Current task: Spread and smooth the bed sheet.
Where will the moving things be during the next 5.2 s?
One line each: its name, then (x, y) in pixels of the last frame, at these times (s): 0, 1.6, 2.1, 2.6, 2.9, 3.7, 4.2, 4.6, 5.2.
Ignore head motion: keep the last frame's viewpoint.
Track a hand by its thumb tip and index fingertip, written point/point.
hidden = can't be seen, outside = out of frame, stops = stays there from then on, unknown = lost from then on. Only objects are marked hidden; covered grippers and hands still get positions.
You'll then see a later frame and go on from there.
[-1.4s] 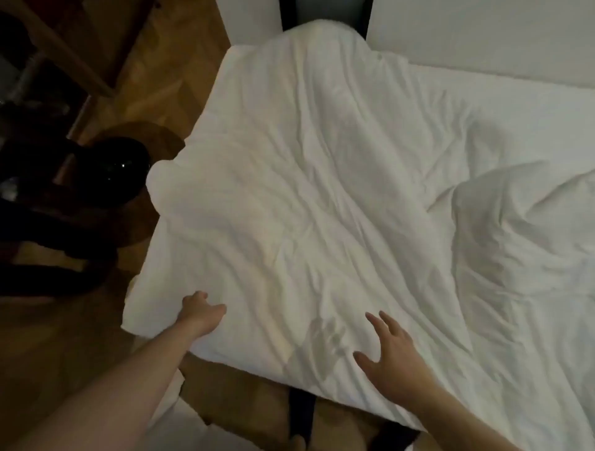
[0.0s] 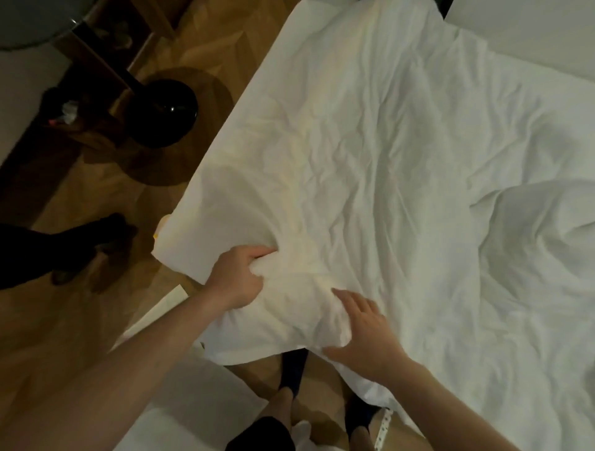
white duvet: (400, 223) (342, 197) (322, 204) (341, 225) (353, 219) (390, 225) (368, 181) (419, 270) (419, 270)
left hand: (261, 279)/(275, 252) (216, 209)/(205, 197) (226, 218)/(231, 214) (170, 267)/(170, 256) (263, 163)/(242, 143) (328, 177)/(315, 177) (302, 31)/(294, 4) (365, 168)/(369, 157) outside
right hand: (320, 345)/(332, 287) (305, 235)/(325, 205) (345, 262)/(338, 258) (321, 322)/(311, 325) (334, 229)/(345, 213) (338, 206)/(336, 197) (326, 116)/(336, 84) (508, 274)/(535, 239) outside

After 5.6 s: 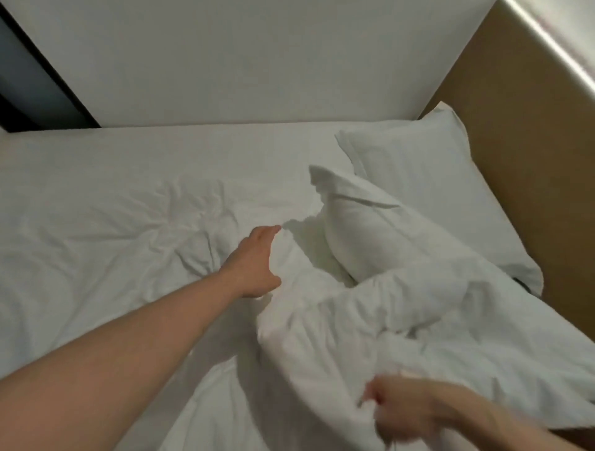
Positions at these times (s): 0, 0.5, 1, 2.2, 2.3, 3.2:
white duvet: (260, 325) (209, 308) (209, 308) (209, 308) (209, 308) (328, 239)
white pillow: (395, 242) (395, 242) (421, 320) (518, 269) stops
left hand: (275, 280)/(277, 228) (264, 377)/(266, 335) (316, 310)/(321, 267) (315, 321)/(282, 288) (302, 325)/(279, 303) (386, 177)/(369, 160)
right hand: (374, 417)/(373, 417) (371, 393)/(381, 338) (403, 340)/(398, 337) (358, 340)/(388, 320) (357, 348)/(375, 333) (460, 127)/(477, 94)

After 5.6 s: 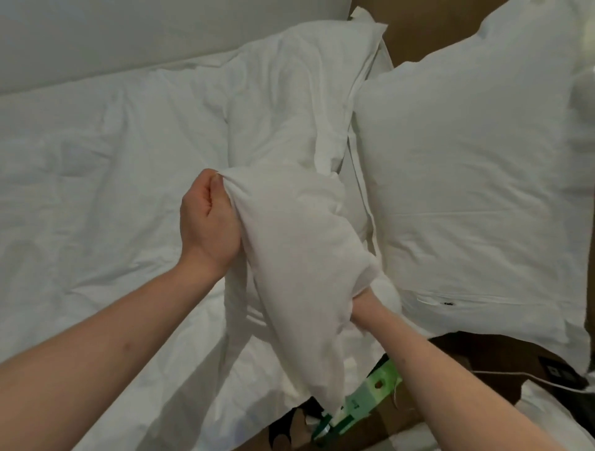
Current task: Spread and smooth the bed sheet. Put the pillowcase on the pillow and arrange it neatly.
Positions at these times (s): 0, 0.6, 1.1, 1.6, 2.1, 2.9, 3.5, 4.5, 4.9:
white duvet: (195, 242) (164, 253) (164, 269) (164, 269) (164, 269) outside outside outside outside
left hand: (213, 181)/(223, 204) (274, 301)/(273, 279) outside outside outside outside outside outside outside
right hand: (335, 293)/(333, 280) (422, 306)/(419, 305) (119, 449)/(138, 406) outside outside outside outside outside outside

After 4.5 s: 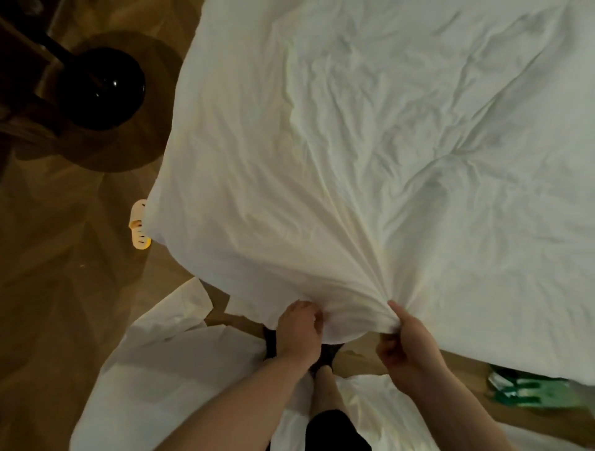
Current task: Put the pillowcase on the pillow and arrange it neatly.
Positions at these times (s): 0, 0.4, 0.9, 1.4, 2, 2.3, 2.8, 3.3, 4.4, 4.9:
white duvet: (390, 177) (417, 168) (455, 179) (494, 185) (566, 195) outside outside outside (590, 194) (511, 139)
left hand: (321, 315)/(322, 312) (342, 315)/(336, 297) (329, 355)/(332, 359) (327, 390)/(312, 340) (396, 380)/(411, 344) (437, 407)/(409, 398) outside/(573, 436) outside/(394, 400) (145, 248)/(161, 245) (135, 41)/(156, 37)
right hand: (384, 306)/(384, 313) (398, 295)/(394, 298) (402, 356)/(401, 395) (479, 344)/(432, 363) outside/(543, 312) (552, 438)/(585, 352) outside outside outside outside/(586, 212)

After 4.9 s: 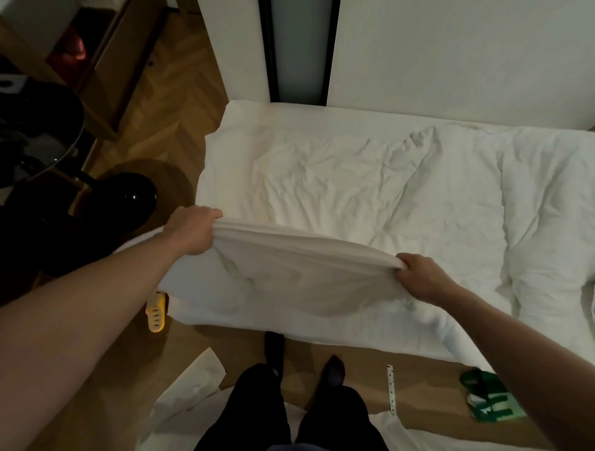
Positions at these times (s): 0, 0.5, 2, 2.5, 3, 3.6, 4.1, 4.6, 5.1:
white duvet: (381, 237) (367, 222) (330, 205) (310, 212) (312, 235) (302, 237) (286, 231) (272, 229) (248, 194)
left hand: (206, 233)/(215, 232) (222, 211)/(229, 208) (242, 248)/(212, 246) (200, 268)/(199, 269) (194, 291)/(186, 295) (178, 309)/(182, 309) (212, 214)/(194, 203) (226, 232)/(217, 226) (184, 173)/(173, 161)
right hand: (400, 271)/(395, 276) (382, 248)/(382, 246) (312, 245)/(319, 262) (323, 256)/(331, 258) (317, 314)/(337, 320) (279, 275)/(287, 268) (273, 212)/(284, 195) (276, 215)/(286, 204) (265, 144)/(268, 132)

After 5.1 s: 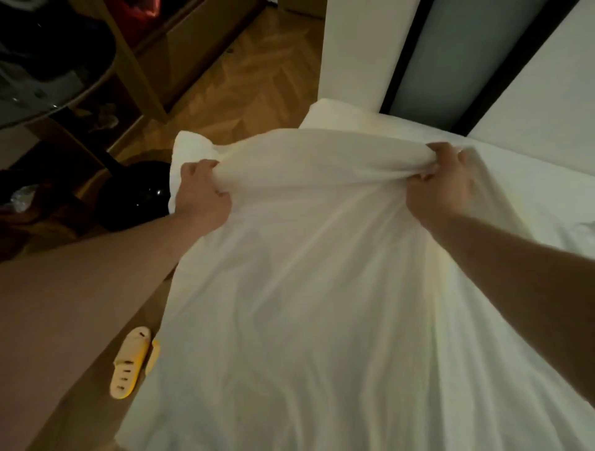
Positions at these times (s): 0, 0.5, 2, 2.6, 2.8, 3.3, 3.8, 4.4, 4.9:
white duvet: (363, 288) (402, 312) (402, 312) (402, 312) (402, 312) outside outside outside outside
left hand: (225, 189)/(210, 161) (229, 352)/(194, 340) outside outside outside outside outside outside outside
right hand: (416, 173)/(428, 148) (349, 407)/(367, 369) outside outside outside outside outside outside unknown

